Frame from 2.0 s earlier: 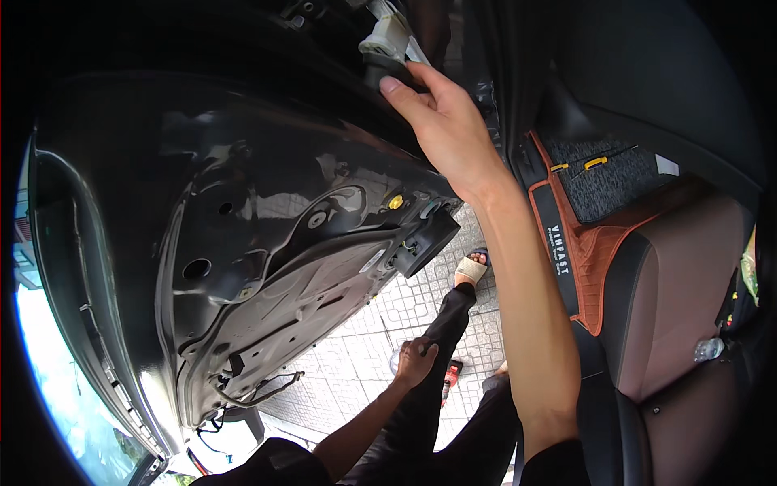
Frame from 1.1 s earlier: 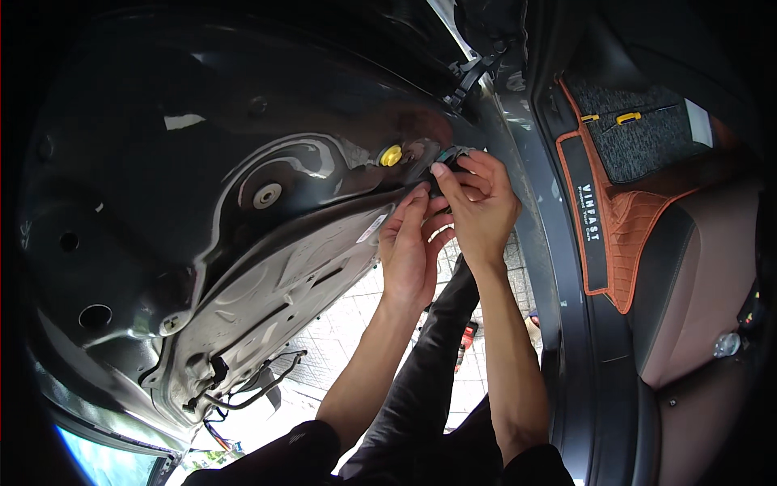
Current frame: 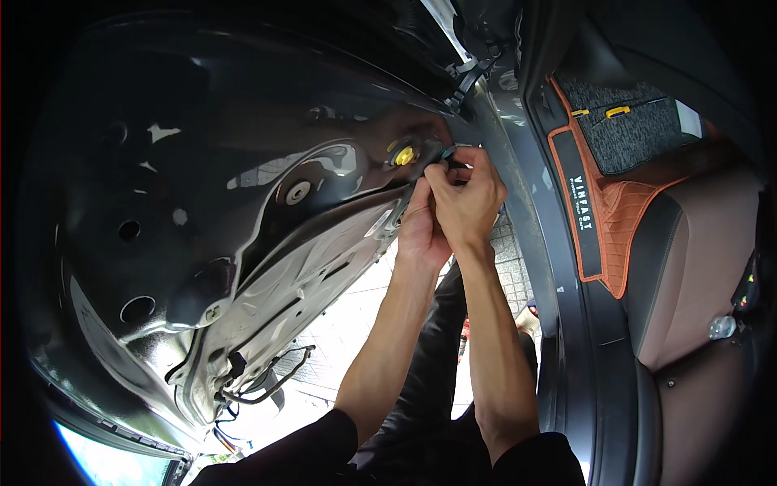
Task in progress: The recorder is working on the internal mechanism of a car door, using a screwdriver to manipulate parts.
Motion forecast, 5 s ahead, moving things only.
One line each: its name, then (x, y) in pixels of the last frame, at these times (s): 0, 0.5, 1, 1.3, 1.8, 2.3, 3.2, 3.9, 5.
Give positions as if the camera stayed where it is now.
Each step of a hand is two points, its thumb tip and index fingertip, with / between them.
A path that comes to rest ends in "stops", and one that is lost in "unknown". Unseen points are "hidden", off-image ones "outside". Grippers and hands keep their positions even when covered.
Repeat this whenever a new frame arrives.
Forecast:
left hand: (428, 172)/(449, 172) (431, 174)/(449, 168) (426, 175)/(444, 167) (432, 178)/(450, 171) (430, 177)/(449, 173) (423, 174)/(446, 164) (422, 169)/(431, 171) (419, 164)/(439, 151) (437, 167)/(451, 162)
right hand: (440, 167)/(455, 159) (445, 170)/(455, 158) (438, 170)/(448, 162) (441, 167)/(451, 164) (444, 165)/(452, 163) (441, 163)/(449, 163) (426, 164)/(434, 164) (433, 146)/(443, 153) (448, 157)/(453, 157)

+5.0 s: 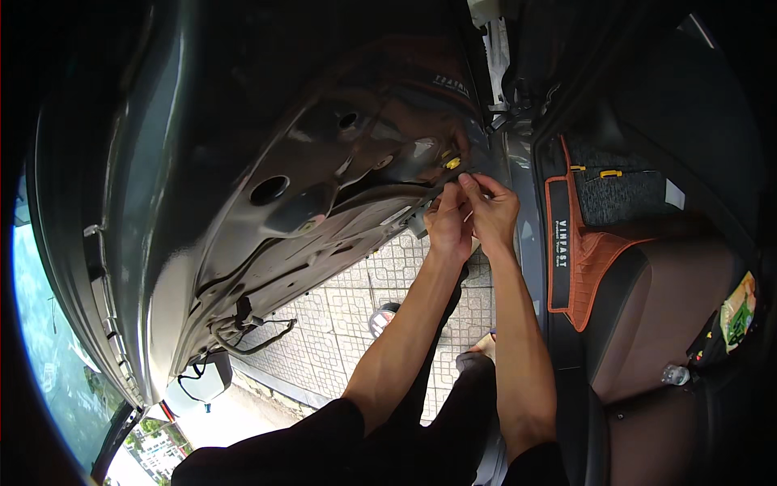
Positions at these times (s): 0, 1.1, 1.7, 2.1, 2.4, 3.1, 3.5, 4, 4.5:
left hand: (450, 182)/(462, 181) (454, 177)/(464, 184) (458, 174)/(467, 189) (457, 168)/(475, 176) (454, 171)/(471, 182) stops
right hand: (463, 176)/(466, 177) (463, 170)/(469, 176) (468, 161)/(471, 166) (472, 154)/(478, 159) (464, 160)/(476, 167) (467, 168)/(473, 177) (470, 164)/(472, 177) (472, 175)/(471, 177) (466, 171)/(466, 173)

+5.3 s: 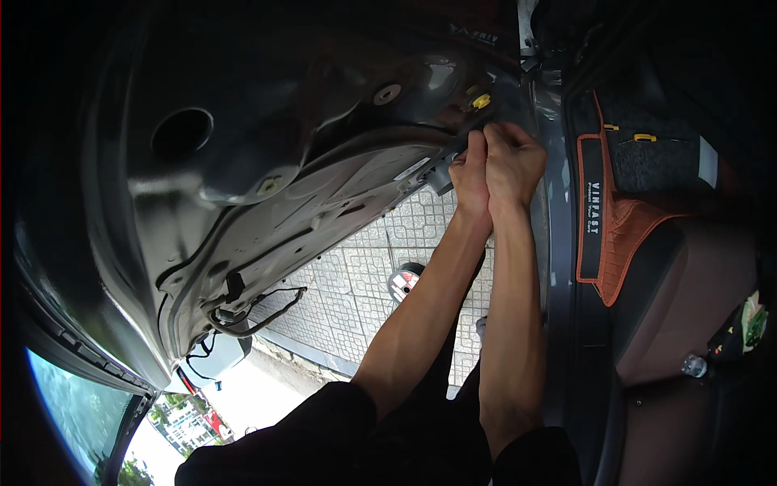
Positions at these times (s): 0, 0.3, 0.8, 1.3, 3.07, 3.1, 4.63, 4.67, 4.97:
long screwdriver with yellow and blue handle: (617, 128) (617, 128) (617, 128) (617, 128) (617, 128) (617, 128) (556, 202) (556, 202) (557, 188)
left hand: (472, 130)/(495, 148) (456, 136)/(485, 138) (467, 131)/(492, 141) (479, 130)/(499, 142) (468, 129)/(480, 134) (468, 130)/(480, 134) (477, 133)/(492, 138) stops
right hand: (487, 126)/(491, 127) (479, 124)/(488, 131) (480, 125)/(487, 134) (490, 123)/(495, 130) (615, 153)/(614, 159) (616, 146)/(615, 153) (572, 232)/(568, 231) (573, 231)/(570, 230) (583, 221)/(584, 215)

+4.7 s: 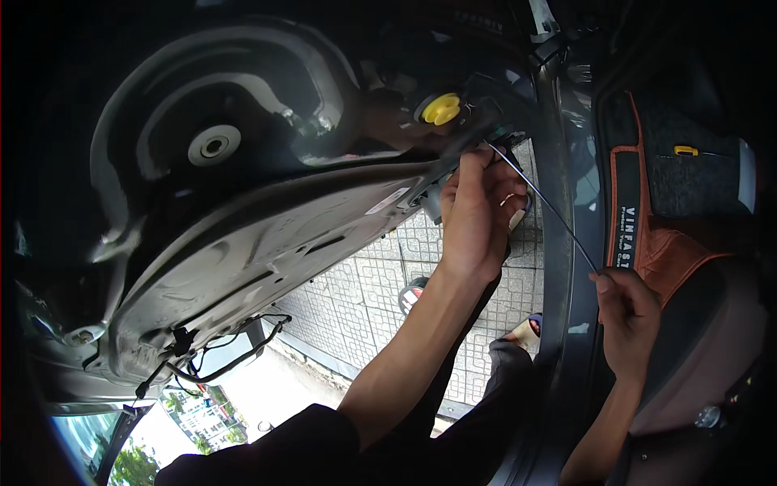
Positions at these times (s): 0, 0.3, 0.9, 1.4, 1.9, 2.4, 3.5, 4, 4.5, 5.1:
long screwdriver with yellow and blue handle: (580, 250) (584, 234) (579, 213) (568, 192) (567, 191) (567, 250) (363, 324) (335, 282) (352, 279) (418, 287)
left hand: (478, 149)/(500, 155) (476, 146)/(498, 155) (472, 148)/(495, 155) (476, 147)/(497, 156) (474, 145)/(496, 156) (472, 148)/(495, 154) (402, 239)/(425, 246) (375, 217)/(421, 214) (385, 217)/(427, 203) (425, 249)/(451, 231)
right hand: (599, 282)/(595, 279) (613, 271)/(615, 264) (607, 241)/(607, 234) (587, 208)/(585, 202) (583, 207)/(582, 201) (582, 290)/(579, 269) (432, 298)/(427, 285) (477, 157)/(491, 146) (474, 150)/(483, 149) (478, 148)/(488, 146)

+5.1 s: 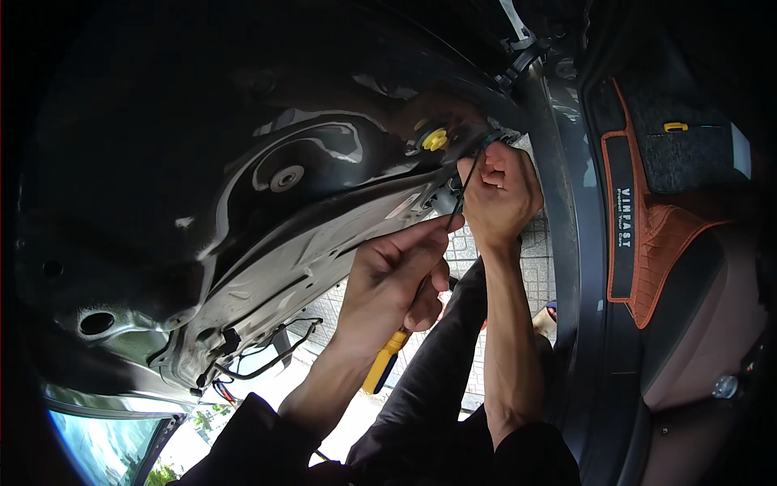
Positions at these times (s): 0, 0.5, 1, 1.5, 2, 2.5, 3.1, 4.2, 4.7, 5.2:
long screwdriver with yellow and blue handle: (431, 267) (520, 266) (464, 321) (604, 253) (645, 161) stops
left hand: (436, 241)/(457, 225) (517, 240)/(525, 223) (467, 337)/(479, 318) (608, 237)/(608, 227) (529, 207)/(544, 201) (464, 165)/(490, 157) (469, 153)/(499, 154) (466, 147)/(488, 150) (465, 148)/(485, 148) (469, 154)/(492, 150)
right hand: (475, 150)/(483, 148) (479, 151)/(485, 148) (474, 151)/(483, 153) (466, 147)/(476, 150) (474, 148)/(479, 144) (474, 144)/(483, 151) (483, 144)/(487, 145) (482, 137)/(489, 138) stops

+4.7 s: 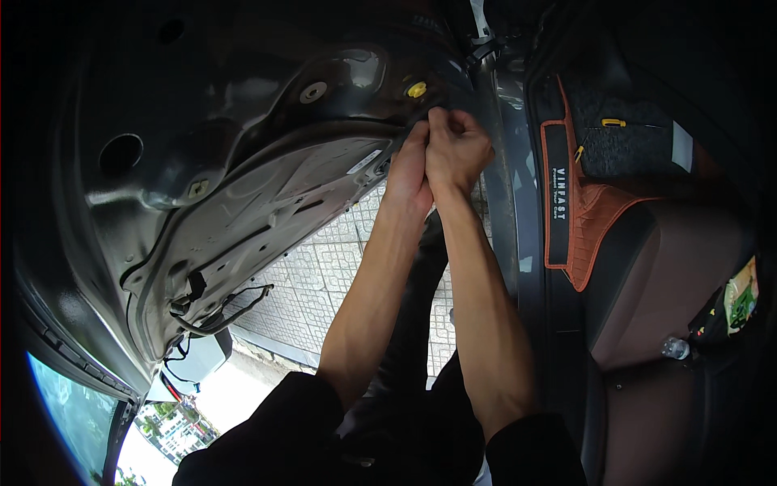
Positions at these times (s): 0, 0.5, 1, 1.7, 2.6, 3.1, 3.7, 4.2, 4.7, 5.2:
left hand: (426, 122)/(443, 124) (429, 127)/(449, 125) (437, 124)/(456, 126) (432, 123)/(451, 123) (430, 121)/(446, 126) (425, 141)/(433, 144) (429, 163)/(425, 130) (439, 162)/(428, 124) (425, 153)/(420, 121) (428, 158)/(421, 121)
right hand: (437, 111)/(446, 118) (442, 110)/(448, 119) (451, 117)/(449, 120) (445, 113)/(446, 114) (446, 114)/(442, 124) (439, 116)/(439, 122) (434, 122)/(436, 128) (449, 122)/(443, 122) (440, 111)/(432, 116) (436, 118)/(434, 118)

